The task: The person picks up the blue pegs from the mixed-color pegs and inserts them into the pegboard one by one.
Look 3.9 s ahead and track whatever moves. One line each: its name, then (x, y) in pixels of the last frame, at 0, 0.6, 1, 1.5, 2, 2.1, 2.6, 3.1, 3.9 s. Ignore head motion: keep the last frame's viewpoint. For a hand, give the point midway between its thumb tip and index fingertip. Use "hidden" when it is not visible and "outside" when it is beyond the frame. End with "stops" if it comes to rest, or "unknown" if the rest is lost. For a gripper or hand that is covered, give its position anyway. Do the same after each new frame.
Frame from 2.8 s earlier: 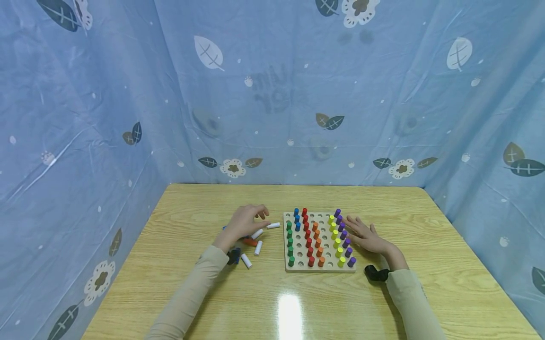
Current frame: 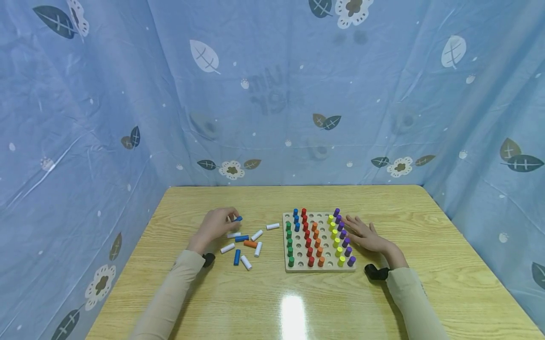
blue peg: (238, 219) (249, 217) (258, 218) (267, 220) (276, 219) (278, 219) (288, 222) (295, 226) (299, 231)
left hand: (240, 222) (251, 220) (260, 221) (269, 224) (278, 222) (280, 222) (290, 225) (295, 229) (300, 234)

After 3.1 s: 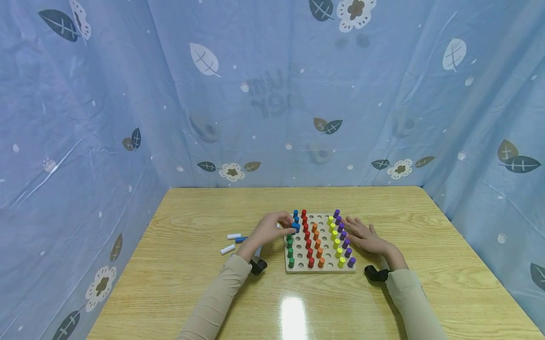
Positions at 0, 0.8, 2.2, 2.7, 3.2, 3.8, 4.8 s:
left hand: (296, 230) (301, 236) (300, 236) (292, 231) (281, 228) (268, 228) (249, 233)

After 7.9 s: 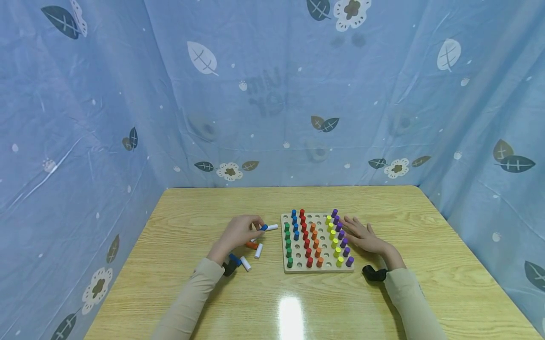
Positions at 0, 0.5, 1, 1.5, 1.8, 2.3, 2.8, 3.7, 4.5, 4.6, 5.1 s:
blue peg: (263, 228) (274, 227) (285, 226) (289, 226) (294, 228) (297, 235) (298, 239) (298, 240) stops
left hand: (265, 232) (275, 230) (286, 229) (291, 230) (295, 233) (298, 240) (300, 244) (300, 245) (298, 244) (297, 242) (288, 239)

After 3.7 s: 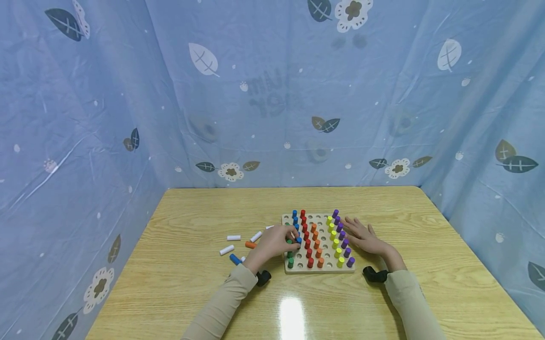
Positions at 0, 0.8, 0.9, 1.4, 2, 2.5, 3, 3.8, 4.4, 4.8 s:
left hand: (301, 246) (299, 244) (298, 243) (289, 240) (274, 237) (261, 240) (251, 245) (243, 254) (240, 264) (240, 266)

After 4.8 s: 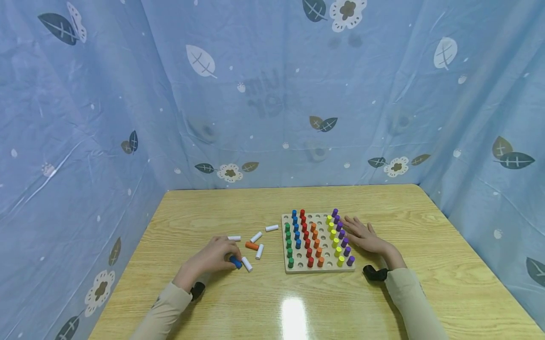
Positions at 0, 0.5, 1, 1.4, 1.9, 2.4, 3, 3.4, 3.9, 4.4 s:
blue peg: (236, 262) (237, 261) (242, 257) (252, 254) (266, 250) (274, 246) (283, 242) (289, 239) (296, 242) (299, 250)
left hand: (239, 267) (241, 267) (246, 264) (255, 258) (267, 254) (275, 250) (285, 247) (292, 242) (298, 245) (303, 253)

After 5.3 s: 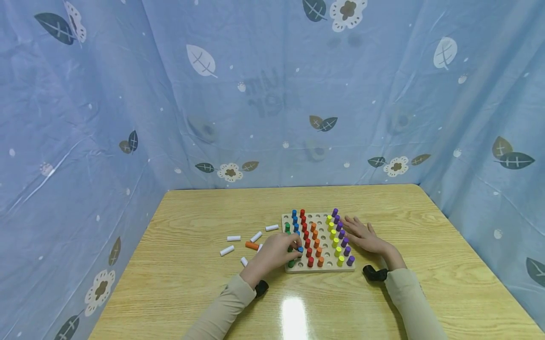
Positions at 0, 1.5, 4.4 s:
left hand: (303, 254) (280, 262) unknown

